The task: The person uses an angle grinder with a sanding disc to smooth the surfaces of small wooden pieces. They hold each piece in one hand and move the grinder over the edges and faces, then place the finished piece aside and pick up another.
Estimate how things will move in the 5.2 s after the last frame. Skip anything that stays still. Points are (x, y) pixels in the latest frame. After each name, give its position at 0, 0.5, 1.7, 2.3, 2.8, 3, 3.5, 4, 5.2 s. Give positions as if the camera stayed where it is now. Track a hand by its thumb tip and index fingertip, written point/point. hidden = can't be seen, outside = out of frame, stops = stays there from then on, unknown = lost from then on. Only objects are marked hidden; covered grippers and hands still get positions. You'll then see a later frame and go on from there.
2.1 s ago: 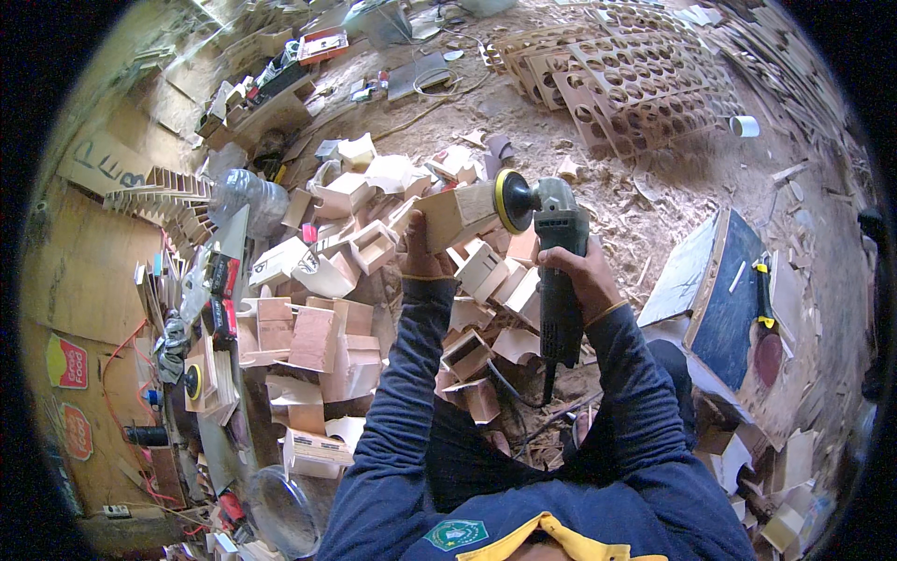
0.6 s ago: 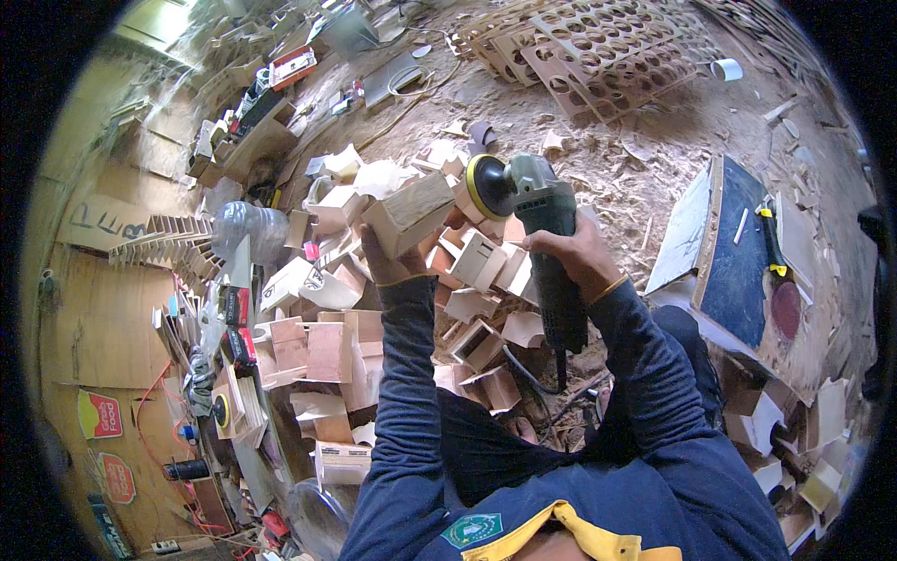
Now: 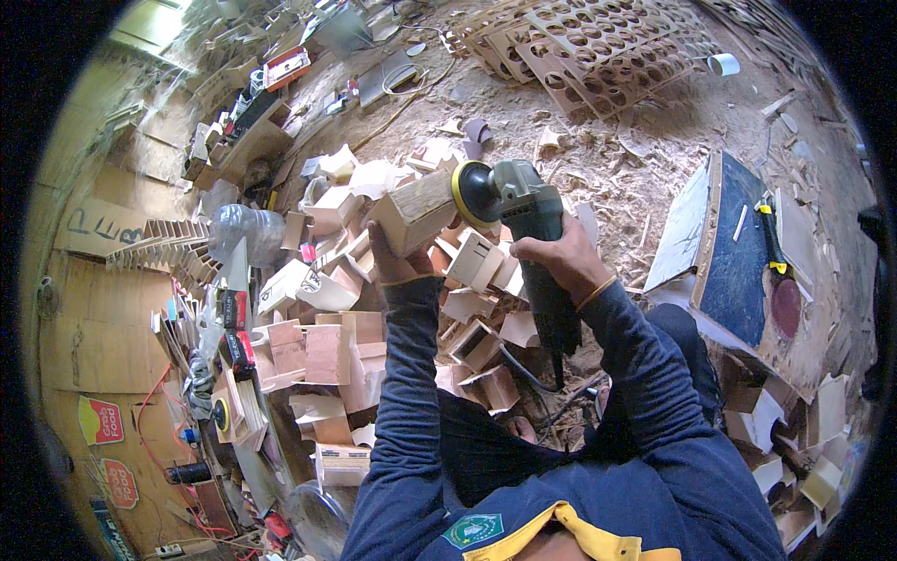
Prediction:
angle grinder with yellow sanding disc: (535, 241) (531, 242) (539, 239) (528, 241) (553, 234) (549, 237) (530, 243) (538, 246) (543, 240)
left hand: (372, 234)/(389, 206) (368, 228)/(390, 204) (377, 229)/(397, 208) (385, 223)/(401, 206) (364, 230)/(388, 202) (364, 230)/(389, 202) (387, 225)/(406, 210) (385, 228)/(414, 212) (362, 228)/(386, 205)
right hand: (514, 245)/(525, 224) (512, 251)/(519, 224) (517, 245)/(525, 223) (509, 254)/(515, 229) (531, 234)/(539, 218) (525, 241)/(534, 219) (506, 258)/(515, 229) (519, 252)/(526, 234) (523, 248)/(533, 231)

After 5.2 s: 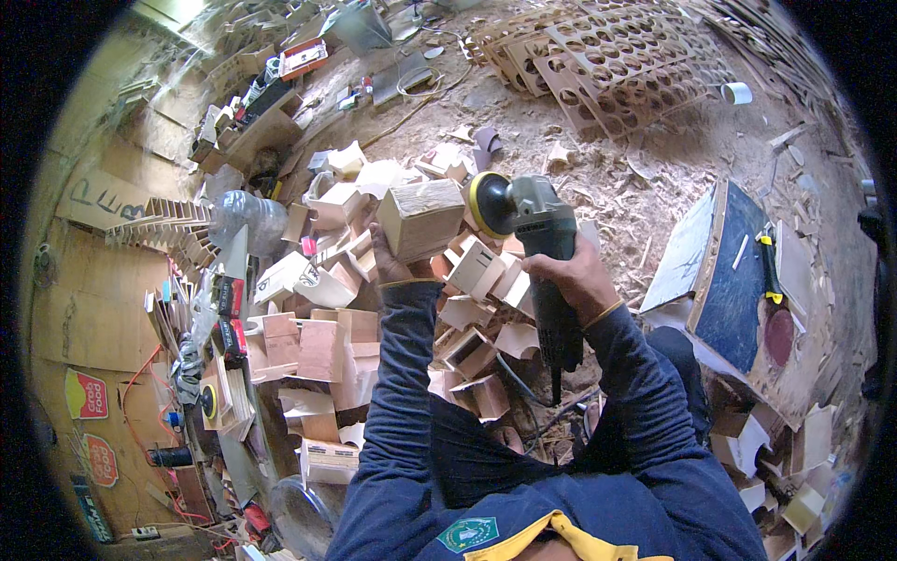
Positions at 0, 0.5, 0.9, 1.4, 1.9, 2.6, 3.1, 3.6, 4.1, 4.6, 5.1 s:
angle grinder with yellow sanding disc: (547, 255) (542, 257) (540, 257) (544, 261) (540, 255) (560, 250) (554, 245) (575, 243) (579, 230) (572, 250) (575, 251)
small plywood box: (422, 219) (425, 219) (426, 219) (426, 220) (434, 221) (433, 219) (398, 228) (338, 389) hidden hidden hidden
left hand: (368, 227)/(393, 207) (375, 228)/(397, 207) (425, 240)/(385, 211) (375, 227)/(405, 206) (383, 230)/(414, 213) (378, 223)/(404, 203) (356, 242)/(373, 221) (312, 385)/(314, 377) (254, 397)/(244, 405) (424, 321)/(420, 320) (406, 280)/(418, 296)
right hand: (527, 262)/(537, 245) (522, 264)/(529, 246) (518, 265)/(527, 244) (523, 265)/(533, 250) (519, 262)/(532, 241) (538, 248)/(551, 237) (541, 247)/(548, 237) (560, 222)/(558, 237) (569, 222)/(562, 233) (559, 239)/(565, 247) (556, 249)/(566, 244)

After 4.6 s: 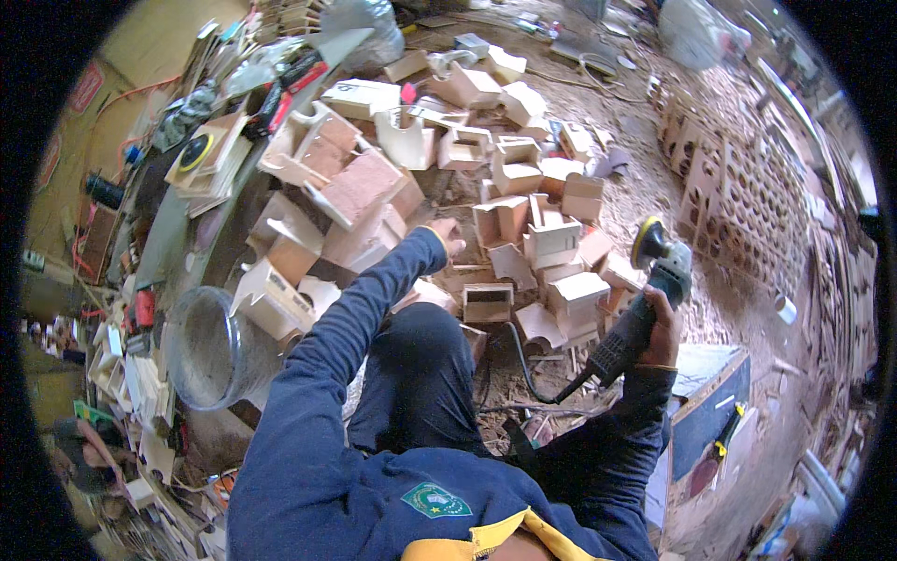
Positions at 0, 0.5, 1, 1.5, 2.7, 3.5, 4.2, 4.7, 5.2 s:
angle grinder with yellow sanding disc: (649, 302) (649, 304) (636, 285) (611, 277) (617, 277) (609, 283) (629, 287) (621, 286) (614, 276)
small plywood box: (500, 222) (500, 222) (552, 148) (586, 169) (564, 181) (579, 198) (581, 185) (580, 197) (578, 216)
left hand: (460, 241)/(453, 236) (464, 194)/(455, 215) (517, 141)/(510, 141) (567, 149)/(548, 146) (550, 155)/(515, 164) (549, 168)/(568, 175) (535, 152)/(552, 159) (538, 163)/(551, 169) (551, 185)/(548, 204)
right hand: (651, 286)/(643, 294) (642, 290)/(643, 293) (615, 281)/(633, 266) (594, 284)/(621, 265) (595, 281)/(622, 264) (592, 284)/(613, 267) (613, 286)/(630, 275) (607, 286)/(628, 276) (595, 279)/(619, 264)

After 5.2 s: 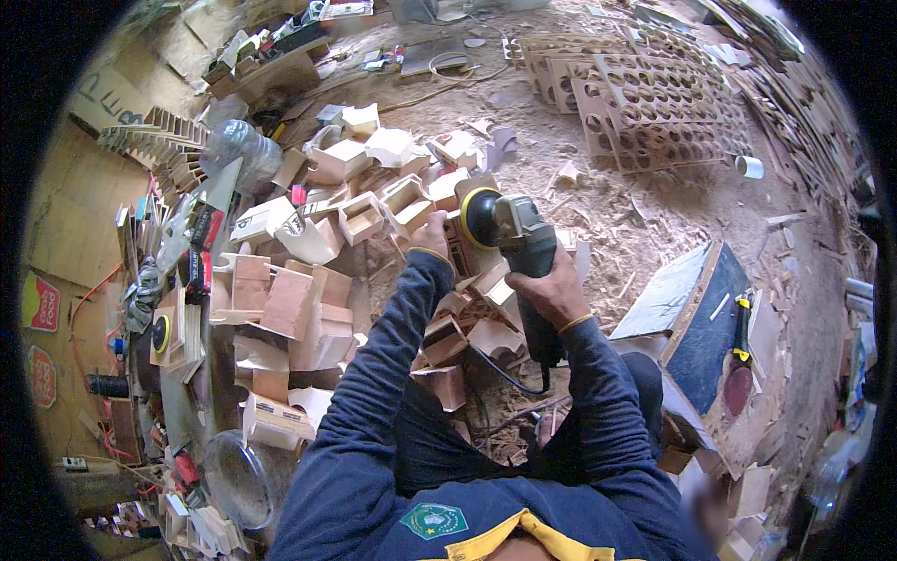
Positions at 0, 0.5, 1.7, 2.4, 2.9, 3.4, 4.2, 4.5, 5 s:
angle grinder with yellow sanding disc: (528, 259) (535, 257) (528, 257) (540, 256) (532, 253) (574, 254) (571, 253) (571, 266) (575, 262)
small plywood box: (469, 224) (458, 218) (443, 200) (437, 195) (449, 199) (341, 253) hidden hidden hidden
left hand: (437, 210)/(450, 224) (435, 207)/(442, 212) (419, 198)/(432, 194) (393, 196)/(416, 183) (418, 199)/(442, 189) (323, 271)/(321, 265) (301, 315)/(293, 319) (398, 269)/(393, 269) (416, 183)/(385, 178)
right hand: (508, 275)/(531, 243) (515, 277)/(535, 245) (508, 268)/(518, 243) (523, 262)/(531, 248) (507, 270)/(528, 236) (568, 241)/(556, 251) (566, 245)/(546, 252) (559, 251)/(562, 255) (558, 262)/(566, 259)

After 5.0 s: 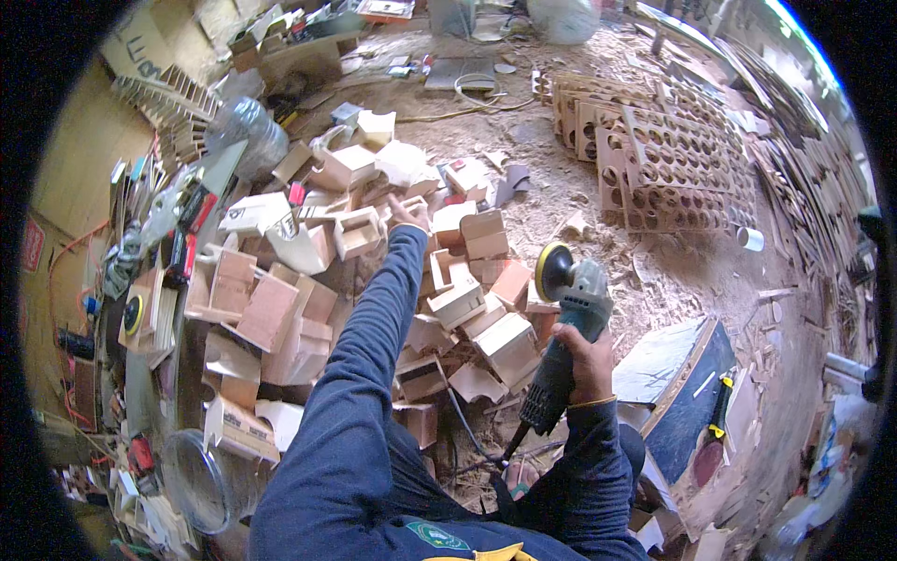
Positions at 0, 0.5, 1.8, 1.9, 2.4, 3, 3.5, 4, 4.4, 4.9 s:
angle grinder with yellow sanding disc: (575, 325) (554, 324) (512, 310) (530, 304) (533, 300) (554, 311) (527, 312) (537, 315) (548, 313) (543, 310)
small plywood box: (415, 210) (387, 209) (442, 226) (437, 223) (441, 238) (441, 222) (454, 249) (461, 249) (445, 248) (463, 282)
left hand: (420, 206)/(390, 194) (386, 218)/(346, 186) (414, 210)/(404, 221) (405, 209)/(396, 225) (410, 219)/(393, 244) (402, 209)/(409, 214) (417, 236)/(443, 233) (423, 235)/(449, 232) (396, 222)/(427, 221) (446, 244)/(448, 263)
right hand: (559, 324)/(565, 319) (531, 328)/(548, 308) (495, 331)/(529, 300) (504, 321)/(541, 297) (508, 317)/(542, 294) (530, 320)/(551, 300) (509, 331)/(532, 304) (513, 331)/(546, 303) (524, 322)/(547, 300) (518, 321)/(547, 300)

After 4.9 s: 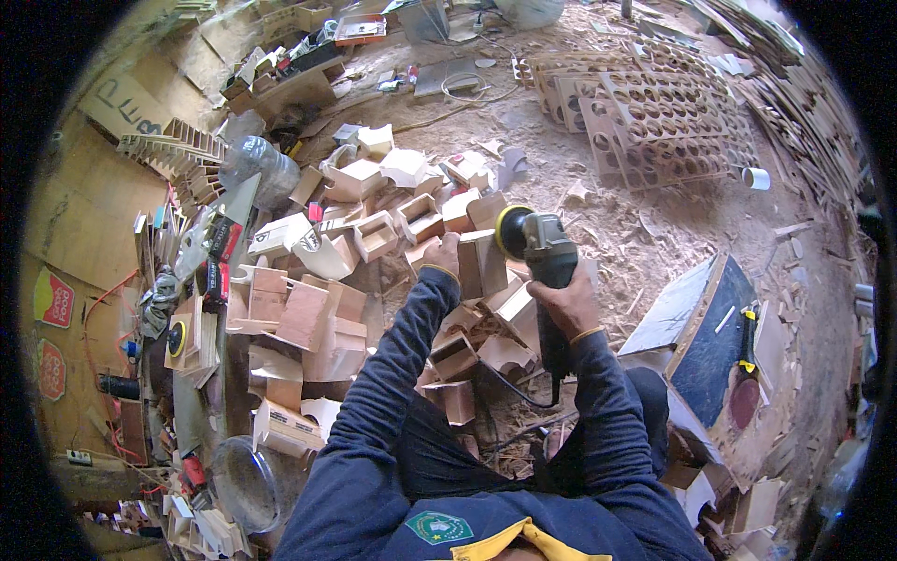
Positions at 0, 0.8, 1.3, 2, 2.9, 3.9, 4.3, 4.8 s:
angle grinder with yellow sanding disc: (551, 271) (555, 270) (556, 267) (562, 271) (561, 276) (562, 274) (559, 271) (520, 287)
small plywood box: (476, 261) (466, 224) (472, 239) (477, 229) (459, 213) (464, 220) (475, 231) (435, 196)
left hand: (452, 228)/(459, 246) (443, 221)/(447, 219) (439, 222)/(444, 224) (443, 230)/(458, 228) (418, 211)/(432, 202) (424, 213)/(446, 210) (460, 230)/(459, 226) (423, 194)/(421, 192)
right hand: (528, 283)/(554, 262) (529, 285)/(555, 258) (530, 281)/(557, 258) (539, 277)/(555, 261) (543, 283)/(550, 265) (543, 276)/(553, 260) (546, 274)/(550, 272) (421, 287)/(423, 285)

